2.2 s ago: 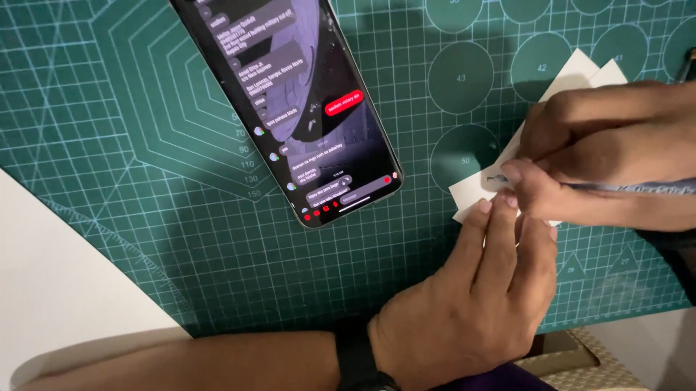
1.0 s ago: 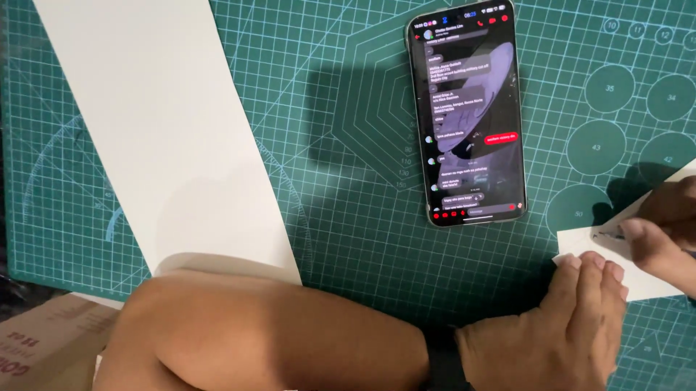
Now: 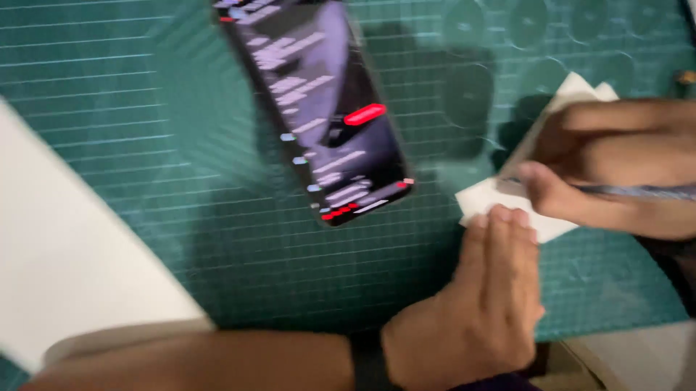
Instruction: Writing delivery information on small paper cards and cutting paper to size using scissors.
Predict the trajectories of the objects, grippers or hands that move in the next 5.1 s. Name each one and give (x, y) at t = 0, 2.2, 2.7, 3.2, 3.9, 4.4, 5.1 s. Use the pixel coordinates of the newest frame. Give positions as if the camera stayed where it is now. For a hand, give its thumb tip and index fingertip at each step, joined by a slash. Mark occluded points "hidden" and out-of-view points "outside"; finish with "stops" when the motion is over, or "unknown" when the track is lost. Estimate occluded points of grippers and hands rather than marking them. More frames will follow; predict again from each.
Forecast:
blue ballpoint pen: (614, 190) hidden hidden (502, 142) (657, 183) (641, 185) (643, 179)
small white paper card with handwriting: (533, 179) hidden hidden (528, 219) (545, 196) (539, 198) (540, 202)

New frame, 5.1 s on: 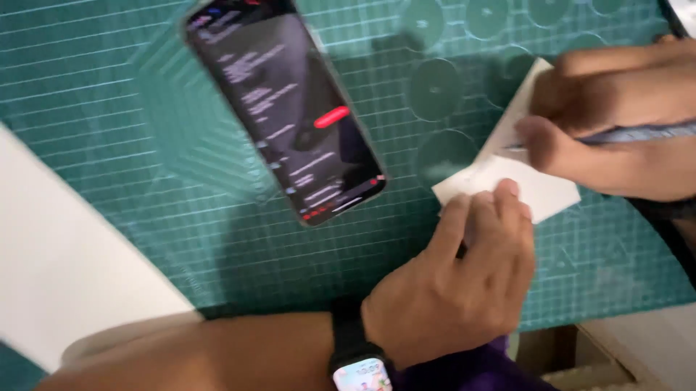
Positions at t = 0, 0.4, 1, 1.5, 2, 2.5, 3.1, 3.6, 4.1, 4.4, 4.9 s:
blue ballpoint pen: (620, 136) (539, 131) (609, 117) (639, 134) (641, 130) (637, 132) (575, 150) (632, 153) (599, 163) (599, 165) (624, 110)
small white paper card with handwriting: (517, 168) (521, 163) (516, 166) (525, 162) (527, 160) (525, 162) (501, 178) (512, 180) (505, 183) (504, 182) (515, 171)
left hand: (519, 207)/(516, 189) (505, 181)/(497, 146) (519, 256)/(512, 208) (516, 230)/(515, 203) (518, 222)/(517, 202) (516, 223)/(517, 202) (515, 260)/(514, 221) (515, 244)/(516, 213) (516, 251)/(513, 214) (513, 242)/(512, 215) (512, 266)/(512, 224)
right hand: (517, 133)/(546, 133) (529, 115)/(546, 134) (523, 118)/(559, 133) (516, 149)/(559, 143) (517, 141)/(568, 143) (519, 134)/(563, 134) (500, 150)/(536, 160) (498, 176)/(540, 173) (499, 185)/(522, 178) (497, 178)/(533, 178) (545, 118)/(555, 127)

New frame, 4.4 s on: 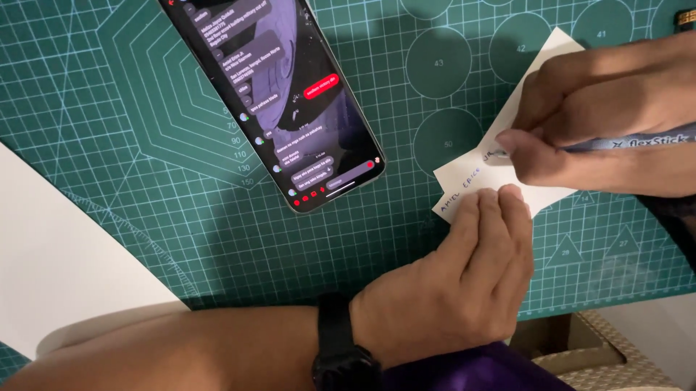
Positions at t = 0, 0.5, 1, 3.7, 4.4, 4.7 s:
blue ballpoint pen: (614, 143) (640, 88) (613, 70) (617, 127) (635, 138) (628, 133)
small white paper card with handwriting: (508, 163) (521, 150) (527, 118) (514, 116) (539, 123) (534, 122)
left hand: (515, 228)/(515, 198) (513, 253)/(514, 209) (509, 253)/(515, 202) (526, 253)/(528, 211) (537, 244)/(534, 200) (526, 225)/(524, 189)
right hand: (500, 159)/(539, 159) (553, 97)/(564, 107) (591, 85)/(588, 70) (514, 148)/(543, 154) (514, 141)/(565, 135) (518, 129)/(573, 132)

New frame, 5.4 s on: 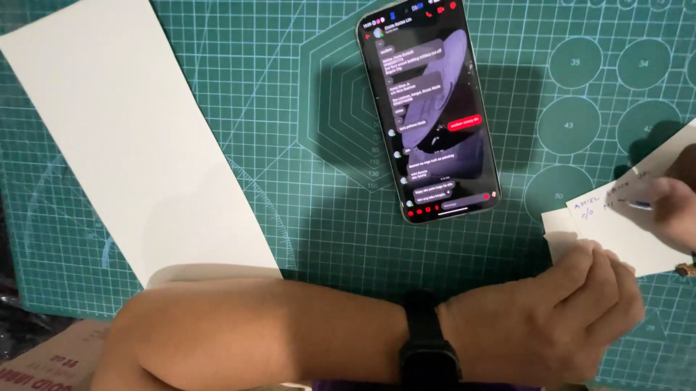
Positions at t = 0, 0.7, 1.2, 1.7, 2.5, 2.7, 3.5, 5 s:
blue ballpoint pen: (644, 204) outside (643, 227) outside outside outside outside outside
small white paper card with handwriting: (642, 206) (631, 211) (624, 226) (603, 233) (615, 229) (617, 228) (634, 216) (601, 229)
left hand: (620, 290)/(619, 262) (629, 308)/(631, 266) (620, 314)/(625, 276) (628, 310)/(638, 280) (628, 314)/(625, 276) (629, 313)/(625, 273) (640, 285)/(654, 236) (626, 325)/(615, 286)
right hand: (617, 206)/(633, 194) (646, 197)/(695, 223) (644, 215)/(663, 235) (633, 227)/(690, 251) (635, 229)/(682, 246) (637, 224)/(695, 248) (627, 203)/(639, 209) (651, 199)/outside

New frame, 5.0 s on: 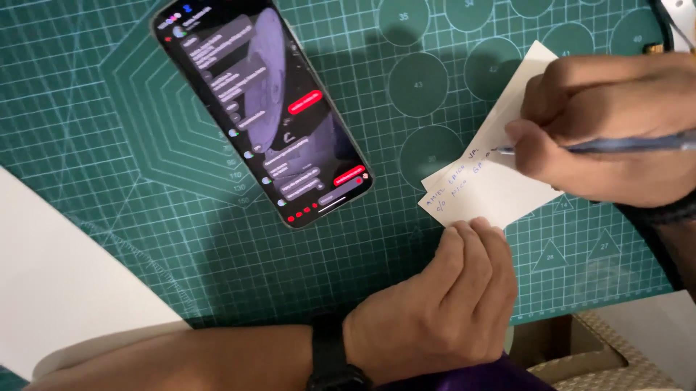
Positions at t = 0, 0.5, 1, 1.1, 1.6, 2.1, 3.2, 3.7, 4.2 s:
blue ballpoint pen: (611, 144) (606, 144) (600, 144) (601, 145) (627, 125) (563, 118) (572, 186) stops
small white paper card with handwriting: (500, 163) (502, 155) (500, 168) (498, 168) (496, 172) (509, 150) (518, 140) stops
left hand: (501, 263)/(492, 224) (468, 254)/(464, 229) (491, 237)/(483, 224) (491, 238)/(482, 224) (494, 248)/(487, 221) (457, 268)/(462, 206) (477, 241)/(479, 227) (490, 262)/(477, 223) (485, 258)/(477, 224)

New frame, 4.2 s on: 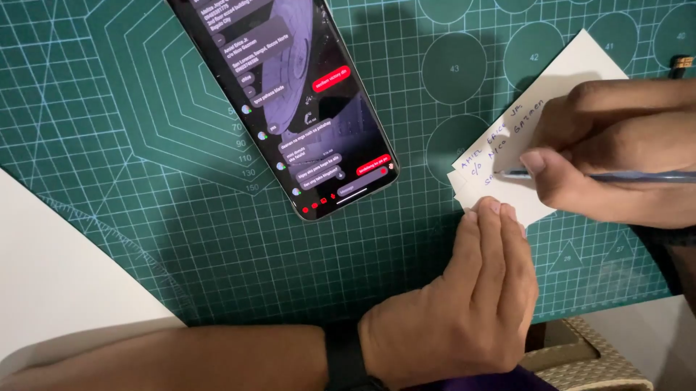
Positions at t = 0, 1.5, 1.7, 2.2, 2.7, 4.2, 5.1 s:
blue ballpoint pen: (620, 176) (547, 139) (612, 148) (658, 163) (656, 161) (658, 144) (601, 147)
left hand: (524, 250)/(515, 213) (521, 269)/(510, 224) (517, 273)/(515, 224) (550, 262)/(522, 210) (550, 263)/(525, 214) (546, 259)/(524, 215) (529, 280)/(519, 245)
right hand: (529, 166)/(566, 184) (553, 129)/(553, 109) (541, 141)/(545, 140) (539, 146)/(601, 166) (547, 136)/(605, 157) (552, 127)/(618, 144) (575, 107)/(549, 109)

